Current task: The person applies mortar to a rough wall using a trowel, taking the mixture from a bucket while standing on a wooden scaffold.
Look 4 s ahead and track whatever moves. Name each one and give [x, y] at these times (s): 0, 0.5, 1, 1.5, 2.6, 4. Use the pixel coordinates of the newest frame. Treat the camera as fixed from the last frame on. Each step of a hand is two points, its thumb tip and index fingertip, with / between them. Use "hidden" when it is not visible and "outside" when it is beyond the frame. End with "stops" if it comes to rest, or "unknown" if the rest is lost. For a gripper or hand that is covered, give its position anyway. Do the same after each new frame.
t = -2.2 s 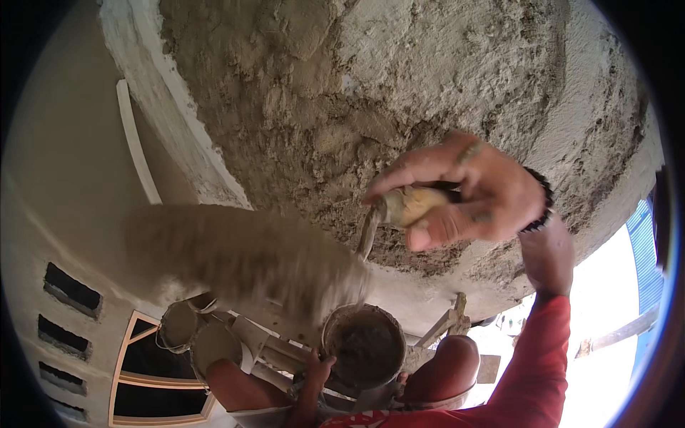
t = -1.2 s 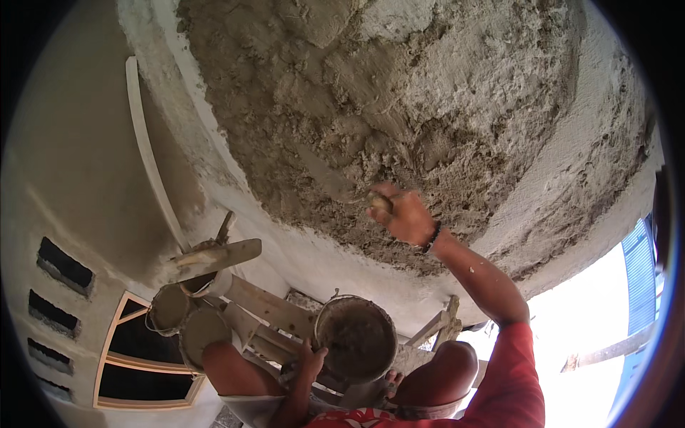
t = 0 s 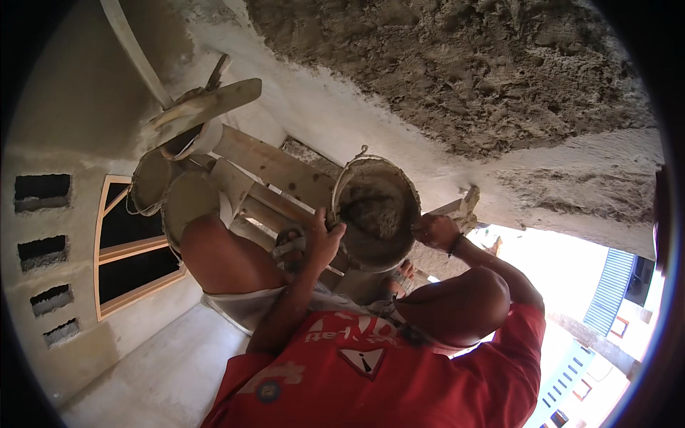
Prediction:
metal trowel with wooden handle: [385, 218] [430, 172] [595, 61] [585, 100] hidden [481, 150]
left hand: [343, 225]/[330, 216] [339, 223]/[326, 208] [333, 221]/[319, 207] [343, 221]/[324, 204] [335, 217]/[319, 203] [338, 223]/[329, 221]
right hand: [417, 235]/[414, 221] [475, 206]/[475, 186] [643, 143]/[623, 105] [613, 163]/[612, 143] unknown

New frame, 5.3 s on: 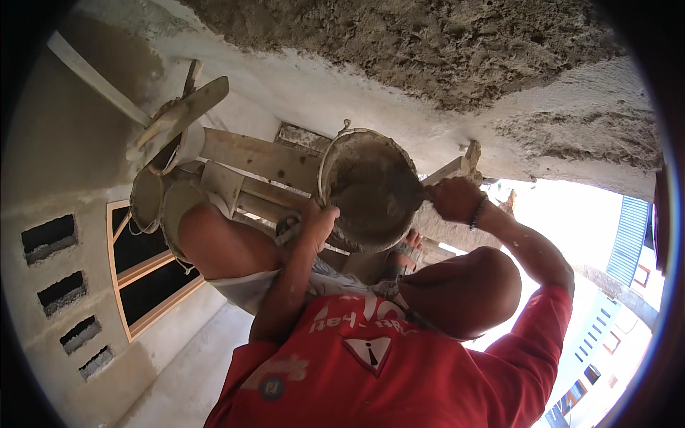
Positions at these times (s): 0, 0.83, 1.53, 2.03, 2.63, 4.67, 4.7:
metal trowel with wooden handle: [409, 189] [401, 188] [596, 85] [547, 140] hidden hidden hidden
left hand: [334, 212]/[331, 202] [337, 211]/[328, 196] [333, 206]/[326, 202] [333, 202]/[323, 194] [330, 201]/[321, 194] [330, 198]/[314, 198] [332, 199]/[316, 198]
right hand: [438, 198]/[432, 195] [442, 212]/[438, 195] [646, 145]/[632, 117] [584, 178]/[584, 150] unknown

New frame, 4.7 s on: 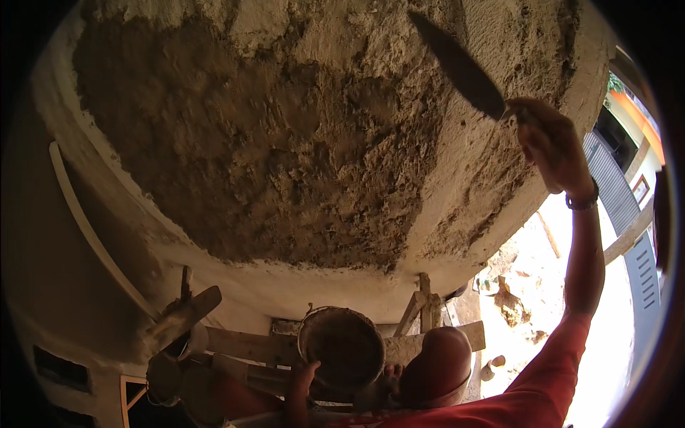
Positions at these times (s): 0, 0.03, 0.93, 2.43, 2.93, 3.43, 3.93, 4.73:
metal trowel with wooden handle: [479, 88] [468, 113] [362, 329] [318, 254] [232, 99] [337, 239] [362, 336] [354, 335]
right hand: [523, 131]/[509, 111] [512, 150]/[500, 129] [392, 326]/[382, 322] [380, 257]/[369, 239] [327, 70]/[302, 64] [404, 235]/[392, 234] [383, 328]/[383, 326] [386, 336]/[380, 329]

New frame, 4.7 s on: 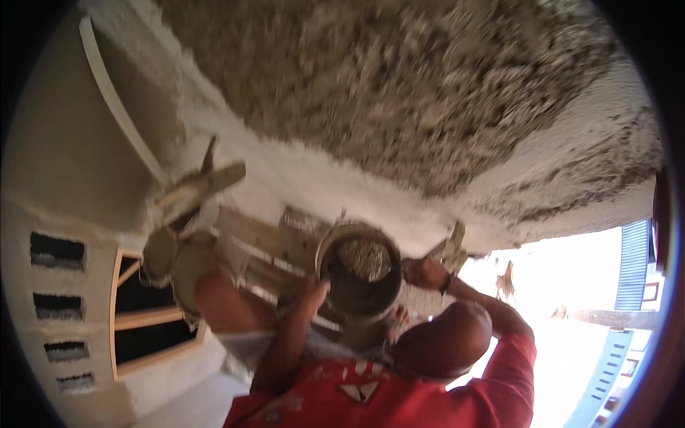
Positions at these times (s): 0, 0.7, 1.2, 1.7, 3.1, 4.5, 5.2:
metal trowel with wooden handle: [375, 261] [508, 116] [552, 125] [370, 247] [366, 284] hidden [361, 245]
right hand: [406, 274]/[402, 264] [625, 179]/[579, 89] [579, 165]/[566, 149] [394, 262]/[390, 254] [398, 298]/[392, 288] unknown

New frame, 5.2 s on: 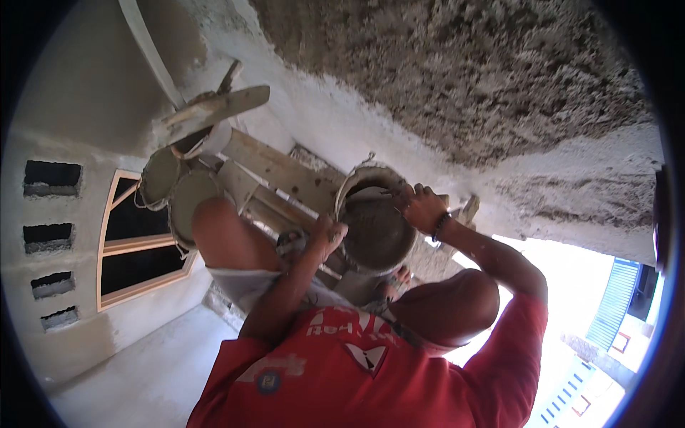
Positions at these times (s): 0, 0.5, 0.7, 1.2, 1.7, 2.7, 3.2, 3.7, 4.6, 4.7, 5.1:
metal trowel with wooden handle: [380, 194] [383, 229] [413, 221] [381, 238] [387, 226] hidden hidden hidden hidden hidden hidden
mortar bucket with wire handle: [376, 218] [379, 219] [376, 220] [378, 220] [376, 219] [274, 198] [97, 164] hidden hidden hidden hidden
left hand: [341, 230]/[334, 230] [344, 230]/[337, 223] [342, 231]/[335, 225] [343, 230]/[337, 216] [340, 231]/[332, 230] [150, 215]/[156, 193] [60, 267]/[71, 236] unknown
right hand: [405, 212]/[401, 203] [405, 239]/[402, 235] [444, 231]/[437, 225] [400, 249]/[399, 241] [415, 246]/[415, 236] unknown

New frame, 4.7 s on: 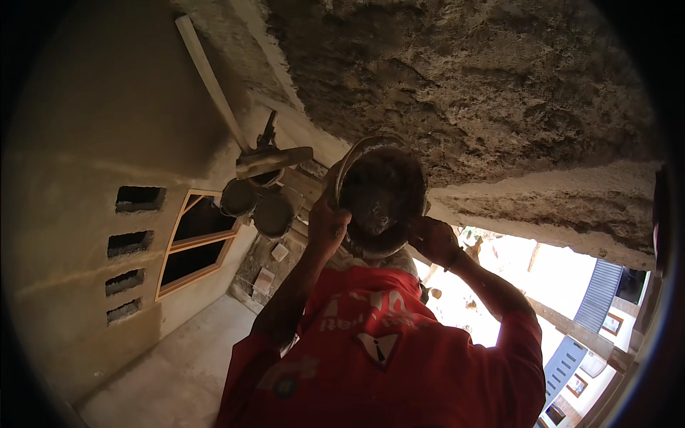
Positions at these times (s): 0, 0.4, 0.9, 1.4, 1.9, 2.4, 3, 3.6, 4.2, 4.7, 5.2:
metal trowel with wooden handle: [383, 216] [371, 202] [279, 166] outside [353, 161] [413, 171] [345, 188] [336, 163] [160, 155] outside [286, 118]
mortar bucket with wire handle: [379, 197] [363, 196] [308, 215] [275, 222] [325, 192] [371, 190] [339, 167] [312, 154] [261, 203] [247, 207] [263, 154]
left hand: [344, 216]/[339, 188] [328, 220]/[321, 182] [279, 229]/[281, 226] [261, 255]/[252, 237] [295, 224]/[293, 217] [331, 205]/[329, 177] [300, 188]/[295, 156] [279, 190]/[279, 184] [240, 217]/[231, 206] [237, 234]/[226, 220] [241, 183]/[230, 159]
right hand: [407, 235]/[408, 225] [405, 223]/[409, 211] [363, 183]/[350, 151] [458, 0]/[456, 3] [404, 178]/[390, 164] [452, 196]/[440, 180] [371, 207]/[372, 197] [368, 186]/[372, 172] [214, 140]/[198, 102] outside [321, 131]/[309, 122]

